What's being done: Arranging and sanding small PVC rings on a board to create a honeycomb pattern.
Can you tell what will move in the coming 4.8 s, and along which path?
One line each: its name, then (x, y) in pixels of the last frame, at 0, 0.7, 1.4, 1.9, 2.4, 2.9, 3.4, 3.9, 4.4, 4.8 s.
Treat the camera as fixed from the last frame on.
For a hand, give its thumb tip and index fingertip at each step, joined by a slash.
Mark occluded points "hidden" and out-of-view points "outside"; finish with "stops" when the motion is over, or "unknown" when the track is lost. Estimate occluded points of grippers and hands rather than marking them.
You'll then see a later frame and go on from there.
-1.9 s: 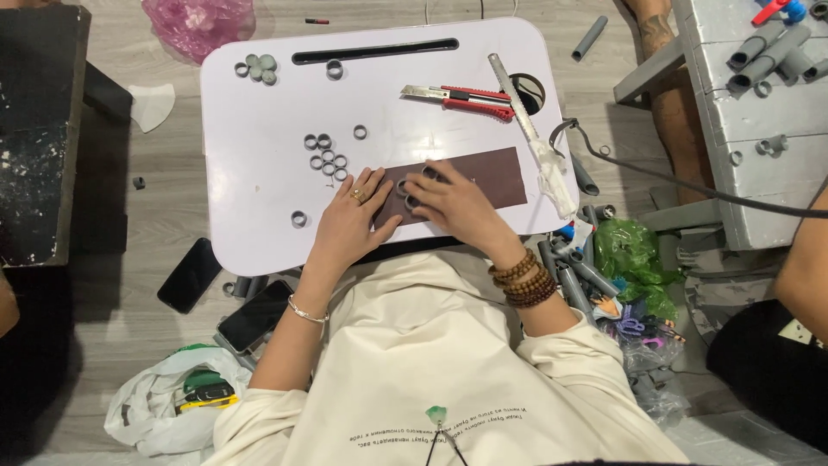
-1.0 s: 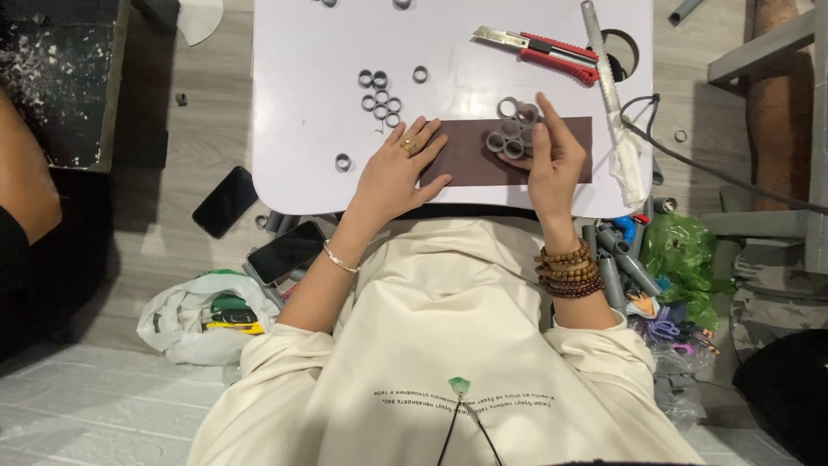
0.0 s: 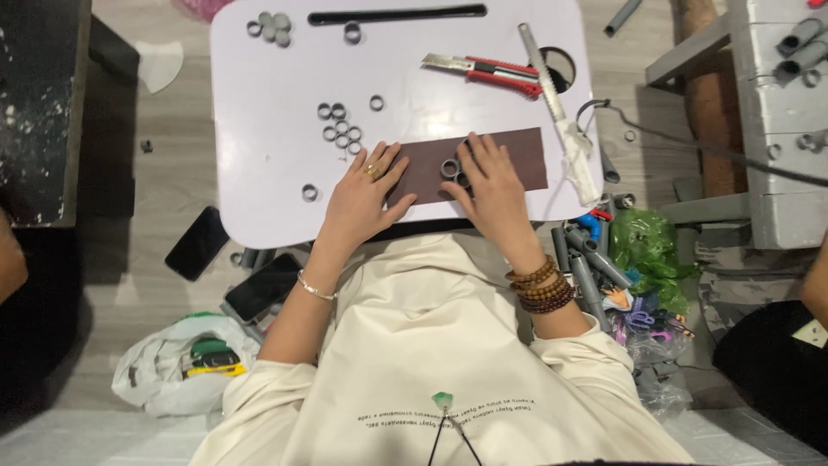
honeycomb cluster of gray PVC rings: (462, 170) (455, 178) (444, 178) (457, 183) (457, 182) (455, 177) (450, 173) stops
left hand: (416, 198)/(408, 161) (414, 199)/(409, 162) (416, 199)/(411, 162) (416, 199)/(410, 162) (416, 199)/(411, 162) (417, 199)/(411, 163) (384, 61)/(386, 33) (441, 36)/outside (463, 40)/outside (460, 39)/outside
right hand: (441, 184)/(459, 146) (439, 196)/(439, 160) (428, 200)/(421, 162) (439, 206)/(429, 166) (443, 203)/(431, 168) (451, 201)/(430, 169) (438, 198)/(436, 150) stops

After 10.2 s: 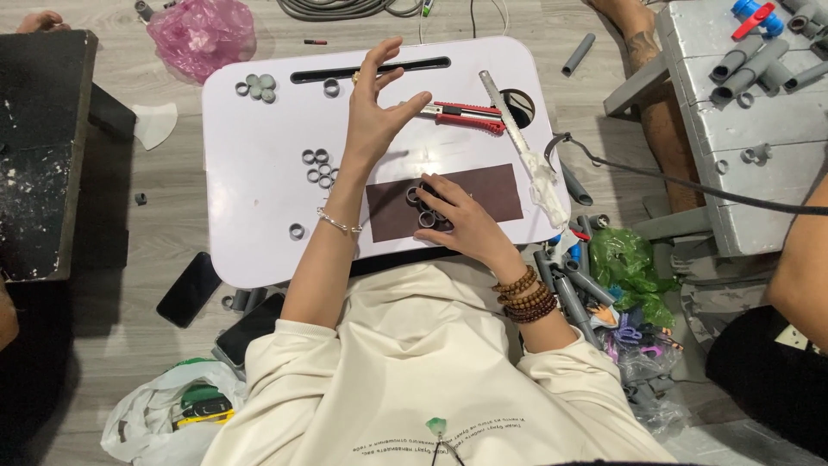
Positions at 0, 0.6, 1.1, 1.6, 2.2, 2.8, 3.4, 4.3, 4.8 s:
left hand: (428, 94)/(400, 43) (431, 95)/(401, 44) (428, 97)/(399, 46) (427, 96)/(399, 47) (429, 114)/(392, 52) (423, 134)/(377, 45) stops

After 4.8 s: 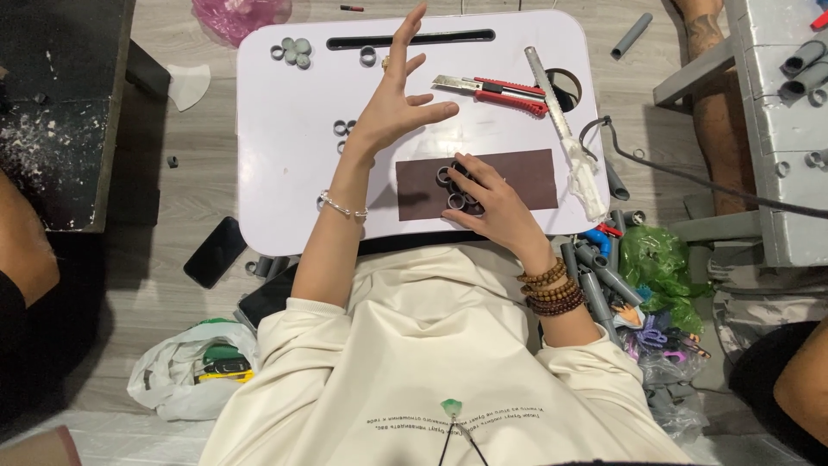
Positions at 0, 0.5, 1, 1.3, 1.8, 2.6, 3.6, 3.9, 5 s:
honeycomb cluster of gray PVC rings: (459, 188) (459, 187) (461, 184) (462, 185) (462, 187) (447, 187) (453, 189) (476, 192) (453, 188)
left hand: (458, 106)/(421, 10) (450, 87)/(429, 25) (428, 198)/(422, 162) (430, 205)/(421, 176) (432, 210)/(421, 179) (437, 215)/(426, 181) (425, 202)/(427, 181) (423, 202)/(423, 180) (427, 203)/(421, 175)
right hand: (447, 213)/(446, 170) (446, 213)/(446, 169) (444, 211)/(446, 168) (442, 211)/(447, 171) (449, 211)/(453, 173) (431, 204)/(441, 161) (435, 207)/(439, 167) (457, 211)/(461, 172) (438, 197)/(434, 163)

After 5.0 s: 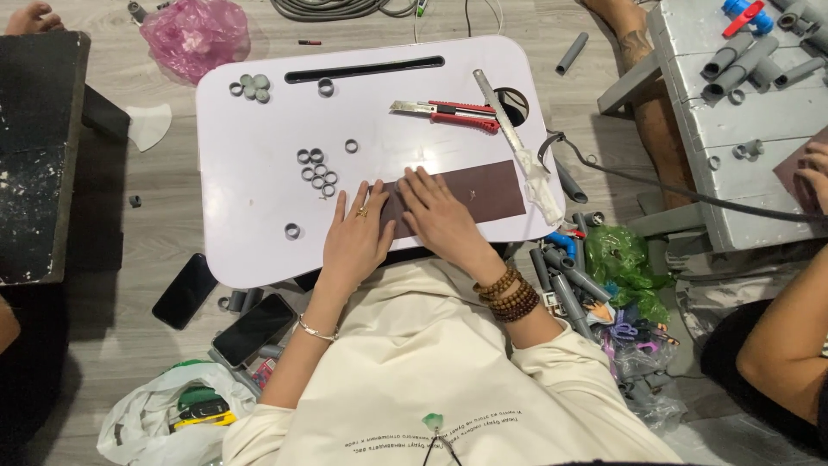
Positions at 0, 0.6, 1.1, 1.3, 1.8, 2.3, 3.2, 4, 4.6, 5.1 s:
honeycomb cluster of gray PVC rings: (418, 205) (418, 203) (426, 205) (439, 194) (436, 189) (429, 193) (432, 193) (440, 196) (431, 196) (433, 202)
right hand: (404, 214)/(397, 182) (429, 228)/(397, 201) (428, 232)/(402, 212) (423, 217)/(417, 199) (420, 208)/(414, 196) (413, 213)/(409, 203) (420, 214)/(415, 203) (424, 214)/(425, 187) (421, 212)/(415, 187) (431, 221)/(420, 194)

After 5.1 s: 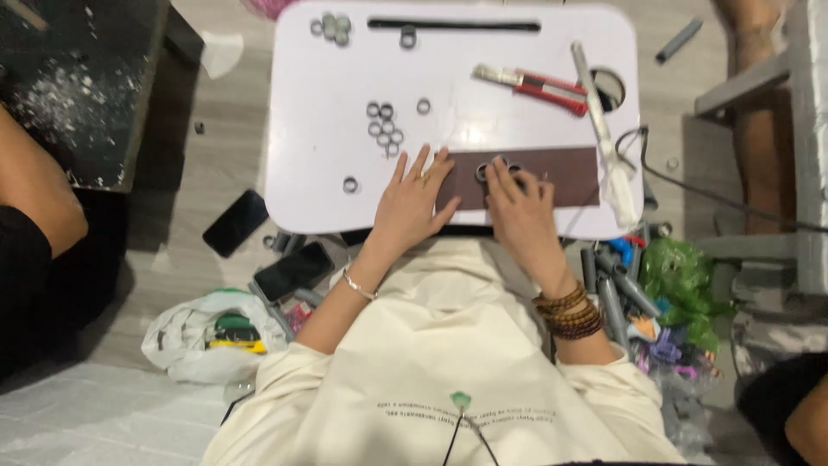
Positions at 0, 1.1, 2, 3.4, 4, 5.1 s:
right hand: (491, 199)/(487, 168) (507, 187)/(496, 149) (501, 191)/(486, 154) (494, 193)/(474, 156) (506, 197)/(485, 174) (508, 184)/(519, 162)

